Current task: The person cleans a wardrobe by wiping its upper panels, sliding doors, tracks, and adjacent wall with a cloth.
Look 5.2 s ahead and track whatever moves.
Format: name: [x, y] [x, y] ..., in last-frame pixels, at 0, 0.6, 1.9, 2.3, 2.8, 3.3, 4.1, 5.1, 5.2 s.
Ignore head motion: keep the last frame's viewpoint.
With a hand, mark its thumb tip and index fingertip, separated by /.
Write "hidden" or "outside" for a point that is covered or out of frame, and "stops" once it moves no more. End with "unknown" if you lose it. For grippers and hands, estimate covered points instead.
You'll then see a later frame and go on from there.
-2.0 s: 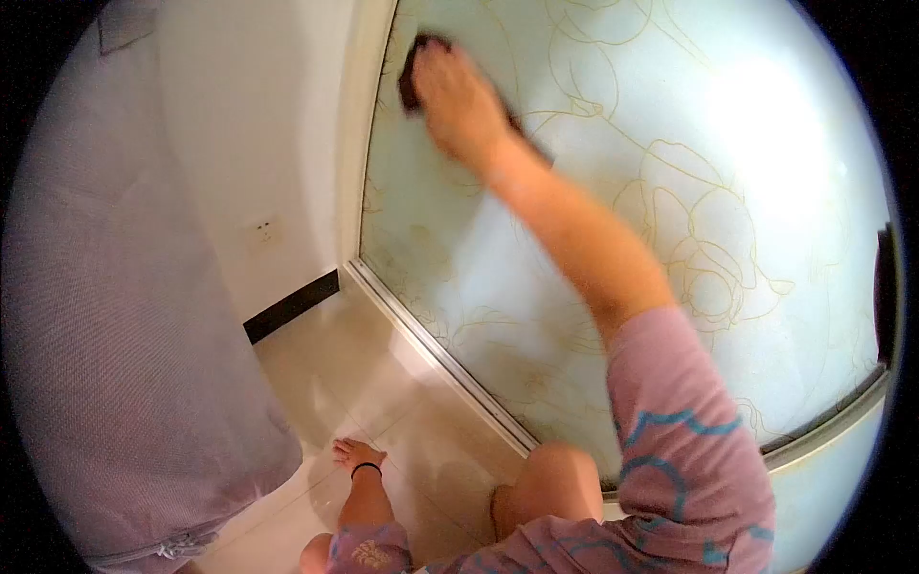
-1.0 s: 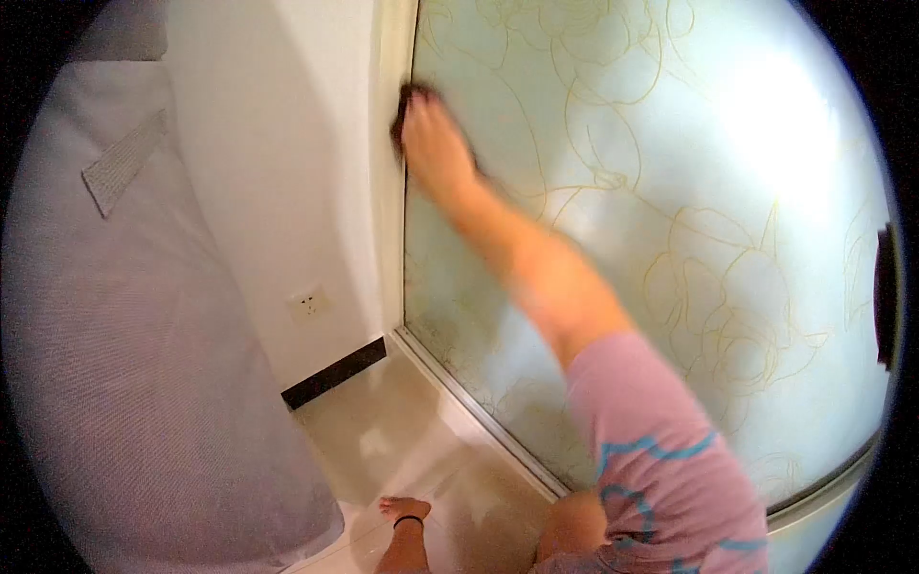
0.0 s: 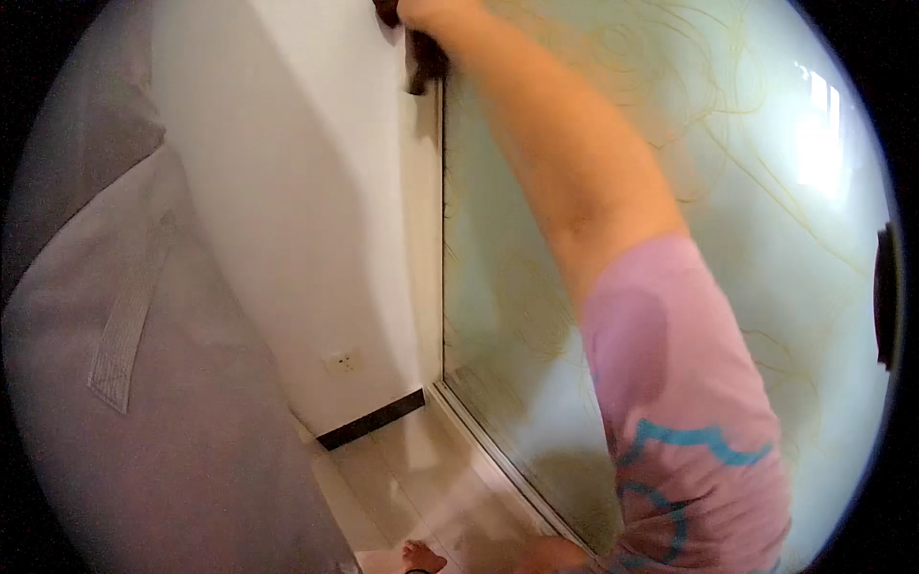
dark brown cleaning cloth: [428, 236] [409, 195] hidden [424, 349] [449, 380] [461, 402] [481, 437] [452, 387] [455, 391]

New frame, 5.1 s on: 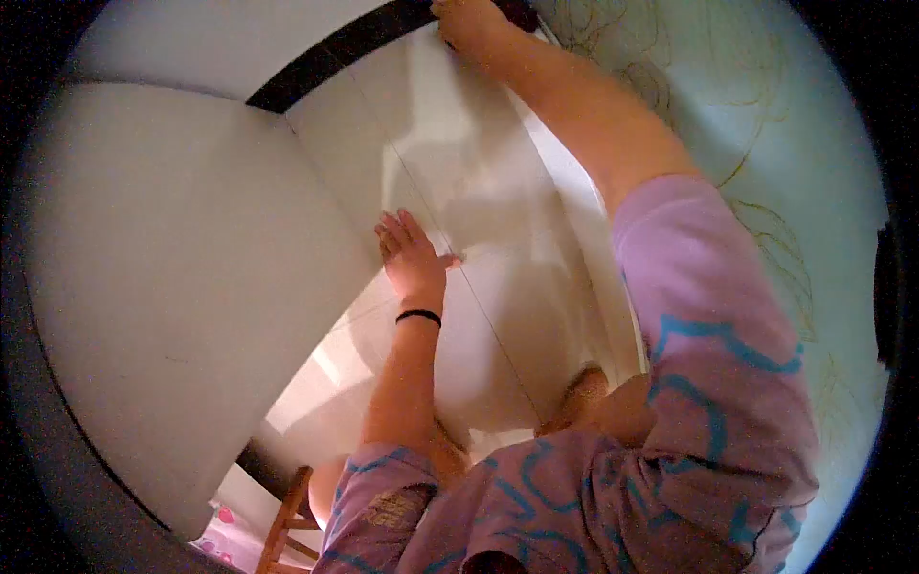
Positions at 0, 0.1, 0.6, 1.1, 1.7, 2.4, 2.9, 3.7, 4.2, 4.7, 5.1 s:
dark brown cleaning cloth: [514, 14] [519, 23] [577, 143] [602, 228] [621, 268] [633, 331] [645, 423] [692, 455] [452, 489] [527, 446] outside
left hand: [452, 260]/[399, 212] [451, 258]/[399, 209] [455, 259]/[401, 208] [454, 259]/[401, 209] [447, 253]/[402, 207] [415, 242]/[386, 199] [420, 240]/[387, 198] [483, 248]/[473, 218] [441, 403]/[520, 379] [531, 445]/[535, 386] outside
right hand: [461, 42]/[444, 24] [477, 54]/[454, 31] [546, 193]/[545, 176] [578, 260]/[573, 238] [607, 323]/[606, 310] [618, 365]/[605, 343] [614, 441]/[622, 418] [688, 472]/[711, 446] [533, 467]/[571, 466] [556, 425]/[553, 397] outside

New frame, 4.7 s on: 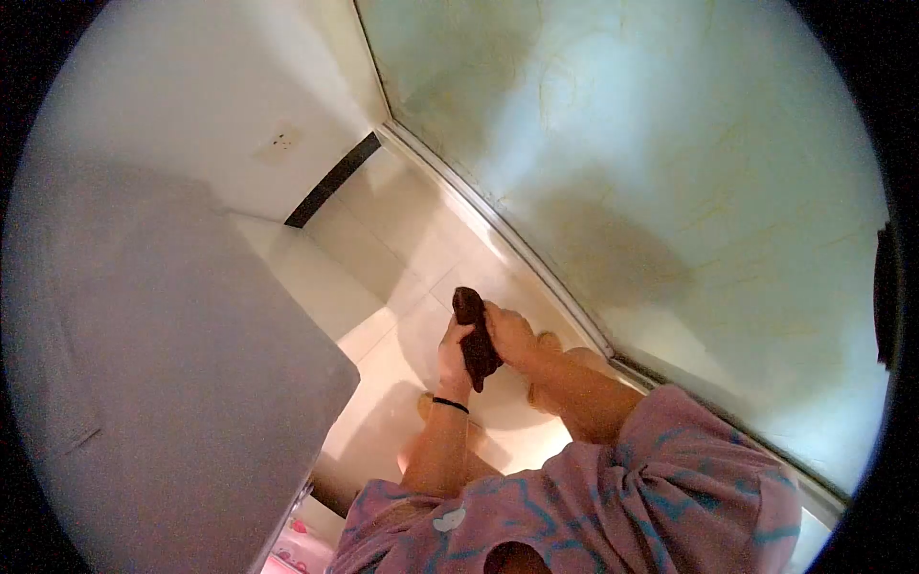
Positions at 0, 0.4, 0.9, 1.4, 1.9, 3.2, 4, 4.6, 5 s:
dark brown cleaning cloth: [475, 337] [518, 444] hidden hidden hidden hidden hidden hidden hidden
left hand: [470, 327]/[468, 306] [511, 449]/[490, 414] unknown
right hand: [483, 318]/[481, 311] [537, 444]/[526, 410] unknown

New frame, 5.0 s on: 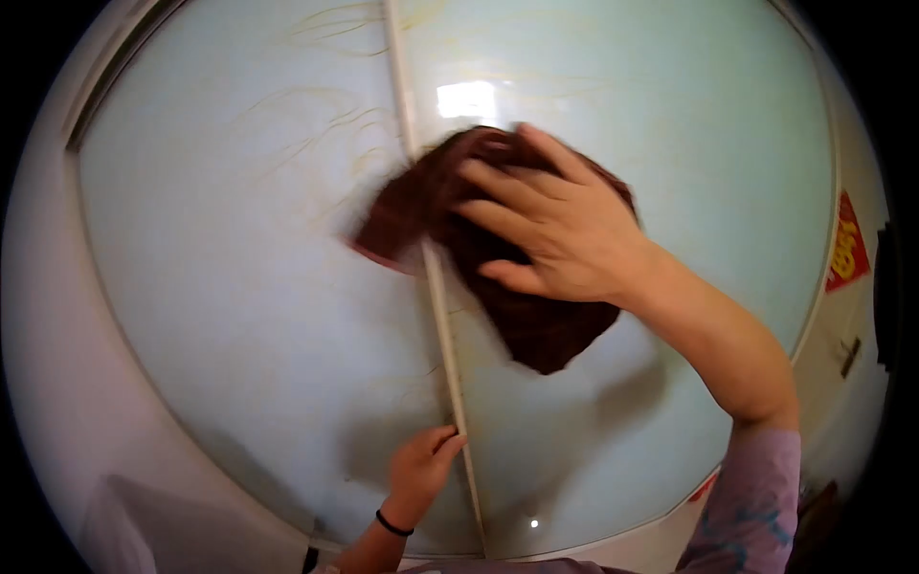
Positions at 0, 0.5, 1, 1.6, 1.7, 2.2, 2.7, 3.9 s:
dark brown cleaning cloth: [495, 237] [775, 197] [590, 303] [539, 350] [468, 413] [721, 401] [558, 346] [537, 516]
left hand: [459, 440]/[453, 434] [462, 440]/[459, 439] [456, 439]/[453, 436] [451, 437]/[452, 436] [447, 437]/[447, 434] [453, 434]/[452, 433] [450, 431]/[449, 438] [527, 527]/[555, 497]
right hand: [504, 228]/[487, 164] [760, 162]/[768, 146] [583, 310]/[597, 254] [527, 388]/[540, 360] [489, 428]/[486, 405] [717, 383]/[727, 376] [542, 348]/[548, 305] [521, 560]/[527, 526]

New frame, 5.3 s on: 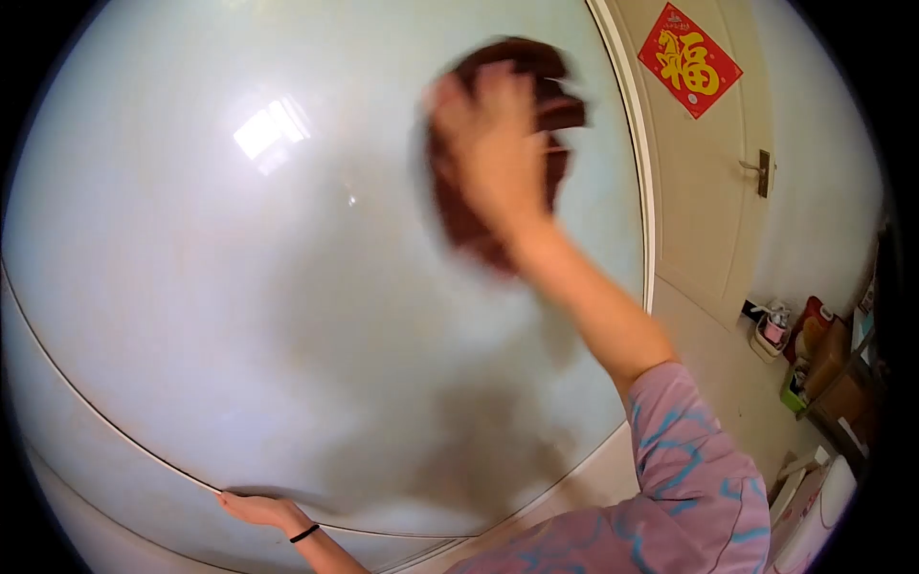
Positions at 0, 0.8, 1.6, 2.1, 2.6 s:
dark brown cleaning cloth: [503, 143] [449, 0] outside [187, 52] outside
right hand: [439, 149]/[436, 93] outside outside [152, 58]/[139, 51] unknown

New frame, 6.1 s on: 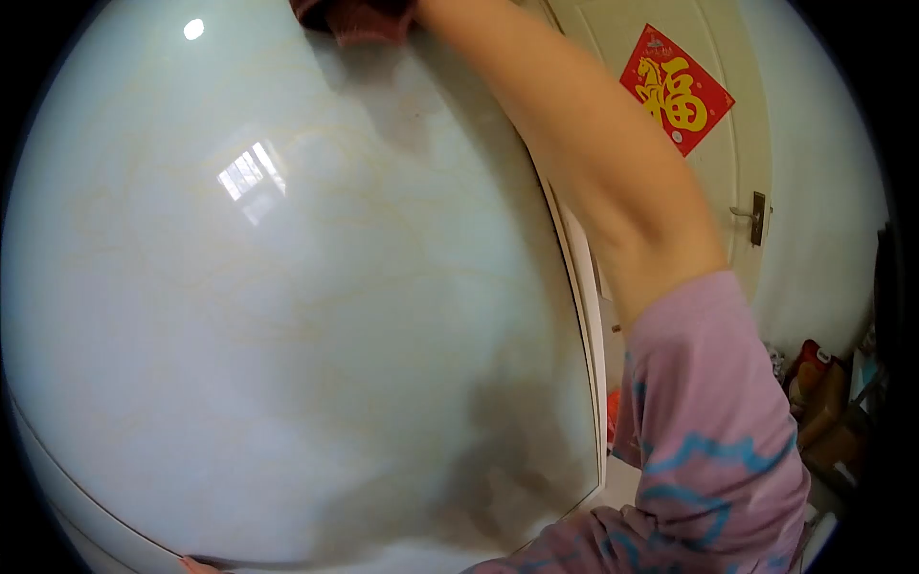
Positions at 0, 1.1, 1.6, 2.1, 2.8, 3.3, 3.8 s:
dark brown cleaning cloth: hidden [329, 288] [558, 416] [340, 369] [495, 374] [572, 370] [499, 196]

